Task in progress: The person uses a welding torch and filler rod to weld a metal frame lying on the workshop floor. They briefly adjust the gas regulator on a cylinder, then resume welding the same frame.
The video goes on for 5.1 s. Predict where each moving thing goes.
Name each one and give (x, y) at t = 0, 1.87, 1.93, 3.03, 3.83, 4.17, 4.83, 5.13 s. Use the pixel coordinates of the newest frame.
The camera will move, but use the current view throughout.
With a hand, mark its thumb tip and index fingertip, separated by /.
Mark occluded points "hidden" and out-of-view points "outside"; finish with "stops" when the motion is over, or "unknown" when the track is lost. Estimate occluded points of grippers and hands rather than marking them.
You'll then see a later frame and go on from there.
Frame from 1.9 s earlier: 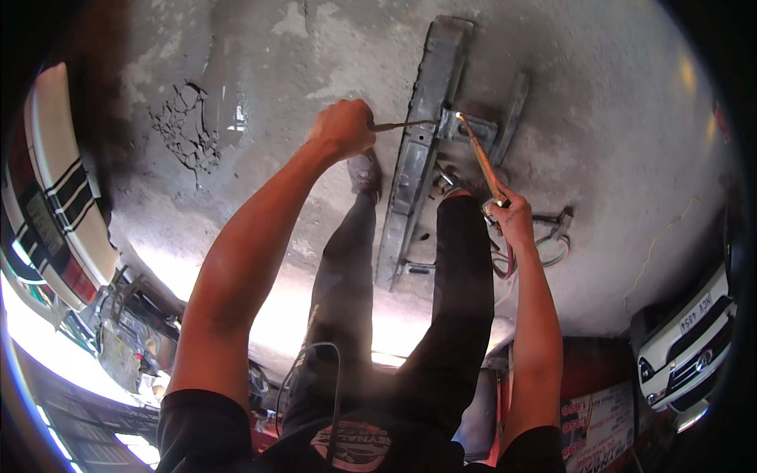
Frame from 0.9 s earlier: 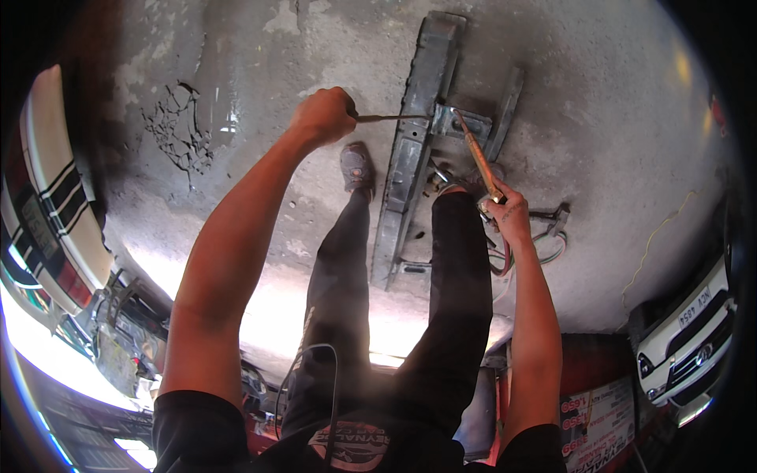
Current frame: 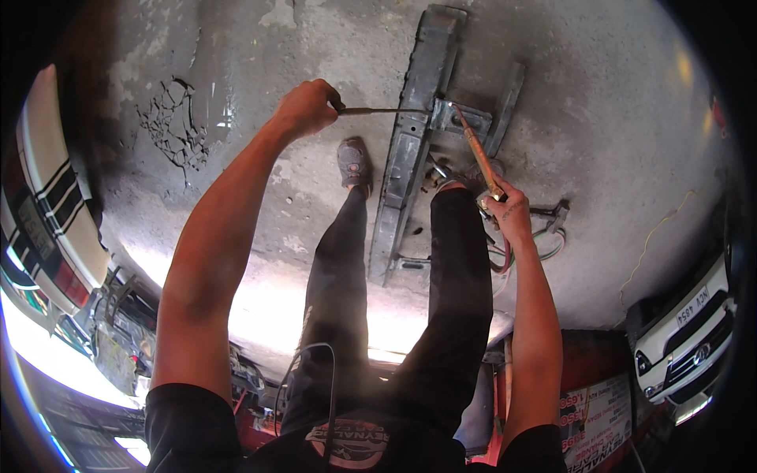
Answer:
right hand: (487, 201)/(492, 173) (487, 216)/(492, 189) (487, 216)/(491, 190) (486, 207)/(489, 185) stops

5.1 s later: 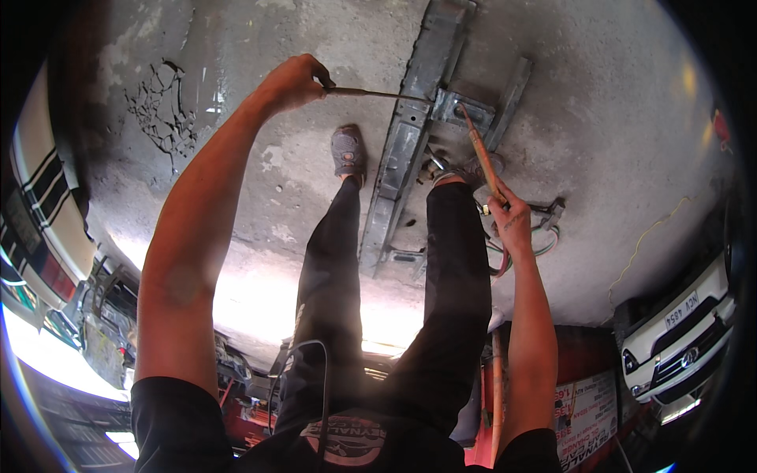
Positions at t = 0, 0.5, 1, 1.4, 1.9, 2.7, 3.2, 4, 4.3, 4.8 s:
right hand: (491, 199)/(496, 180) (492, 198)/(497, 178) (493, 197)/(497, 177) (491, 195)/(497, 175) (493, 194)/(497, 174) (493, 190)/(496, 170) (493, 194)/(496, 174) (488, 216)/(492, 187) stops

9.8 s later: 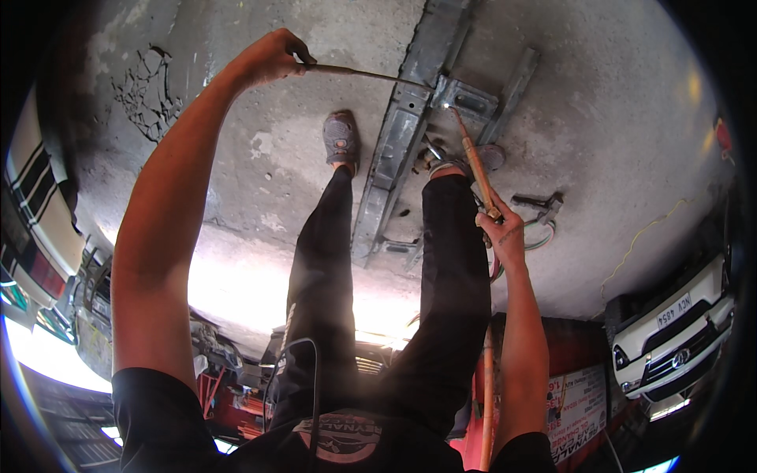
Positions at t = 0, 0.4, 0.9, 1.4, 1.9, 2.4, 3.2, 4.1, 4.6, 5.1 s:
brass gas welding torch: (475, 163) (474, 166) (474, 165) (475, 165) (477, 162) (484, 155) (487, 154) (489, 167) (486, 166) (492, 168)
long thin metal rod: (362, 72) (361, 73) (360, 72) (360, 72) (360, 71) (357, 71) (374, 84) (414, 130) (415, 127) (447, 134)
left hand: (300, 71)/(309, 63) (298, 70)/(308, 62) (296, 70)/(307, 61) (297, 70)/(305, 62) (295, 70)/(303, 62) (293, 70)/(302, 62) (317, 90)/(326, 82) (390, 194)/(395, 174) (391, 184)/(391, 169) (452, 199)/(447, 191)
right hand: (482, 216)/(488, 189) (480, 222)/(487, 190) (481, 221)/(487, 190) (481, 220)/(487, 190) (483, 219)/(489, 187) (489, 210)/(496, 181) (488, 211)/(498, 181) (488, 225)/(499, 195) stops

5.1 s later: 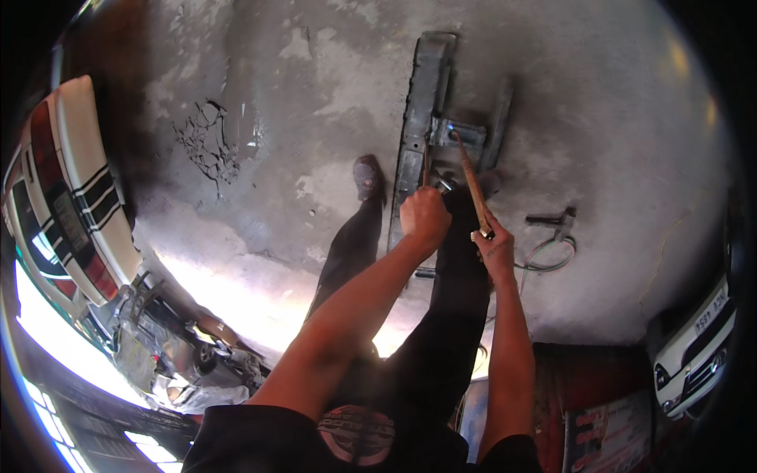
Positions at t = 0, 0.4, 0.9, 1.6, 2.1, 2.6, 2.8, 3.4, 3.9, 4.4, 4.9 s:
brass gas welding torch: (472, 184) (470, 179) (469, 173) (470, 169) (468, 166) (468, 167) (468, 167) (466, 177) (465, 184) stops
long thin metal rod: (426, 162) (393, 153) (379, 147) (374, 145) (371, 145) stops
left hand: (435, 211)/(432, 205) (368, 185)/(370, 178) (341, 167)/(345, 161) (336, 165)/(340, 158) (334, 162)/(338, 155) (332, 160)/(337, 154) stops
right hand: (476, 232)/(484, 206) (476, 223)/(482, 198) (474, 213)/(477, 190) (477, 208)/(480, 183) (477, 207)/(480, 183) (476, 207)/(479, 183) (476, 208)/(479, 184) (476, 219)/(478, 194) (474, 226)/(478, 200) stops

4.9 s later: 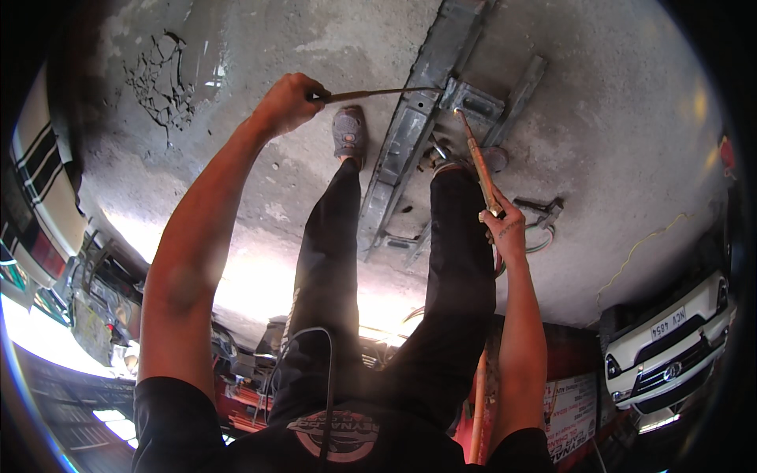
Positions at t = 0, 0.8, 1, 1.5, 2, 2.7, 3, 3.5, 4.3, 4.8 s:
brass gas welding torch: (480, 164) (482, 163) (482, 158) (485, 158) (485, 156) (485, 154) (485, 152) (487, 149) (489, 147) (489, 143)
right hand: (484, 213)/(492, 186) (485, 213)/(493, 184) (486, 211)/(493, 182) (488, 208)/(494, 180) (487, 207)/(494, 180) (488, 205)/(496, 178) (488, 204)/(496, 177) (490, 201)/(497, 173) (493, 193)/(499, 173) (495, 191)/(499, 171)

